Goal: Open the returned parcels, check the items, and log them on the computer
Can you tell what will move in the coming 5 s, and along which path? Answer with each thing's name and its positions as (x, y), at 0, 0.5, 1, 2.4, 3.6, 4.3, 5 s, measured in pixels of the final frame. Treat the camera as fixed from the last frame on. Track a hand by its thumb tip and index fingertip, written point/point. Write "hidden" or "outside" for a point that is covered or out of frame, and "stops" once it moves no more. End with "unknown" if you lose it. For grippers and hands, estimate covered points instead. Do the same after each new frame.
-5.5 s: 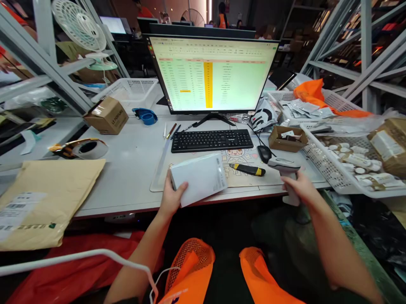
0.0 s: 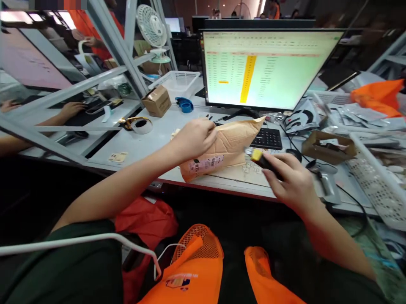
yellow padded envelope: (222, 148) (220, 151) (207, 167) (229, 151) (226, 199) (176, 153) (177, 155)
yellow and black utility knife: (266, 163) (313, 149) (282, 169) stops
white plastic pouch: hidden hidden hidden hidden (240, 196) (260, 182) (261, 179)
left hand: (216, 132)/(213, 137) (214, 136)/(211, 137) (243, 142)/(227, 149) (191, 156)/(188, 167) (182, 164)/(173, 174) (148, 150)/(143, 160) (146, 158)/(142, 164)
right hand: (268, 173)/(263, 154) (305, 150)/(304, 143) (231, 153)/(233, 145) (236, 152)/(229, 149) (241, 205)/(249, 210) (277, 188)/(280, 194) (216, 222)/(218, 214)

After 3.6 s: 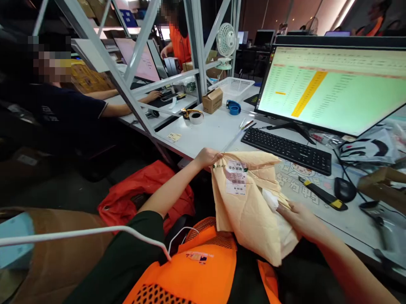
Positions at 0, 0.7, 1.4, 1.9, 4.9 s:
yellow padded envelope: (251, 201) (218, 144) (217, 146) (218, 146) outside
white plastic pouch: (270, 200) (295, 196) (294, 195) (294, 195) (265, 168)
left hand: (225, 153)/(214, 160) (198, 136)/(192, 143) (193, 142)/(189, 145) (191, 142)/(190, 145) (269, 138)/(259, 144)
right hand: (272, 206)/(278, 216) (317, 206)/(317, 215) (235, 217)/(239, 212) (233, 204)/(236, 200) outside

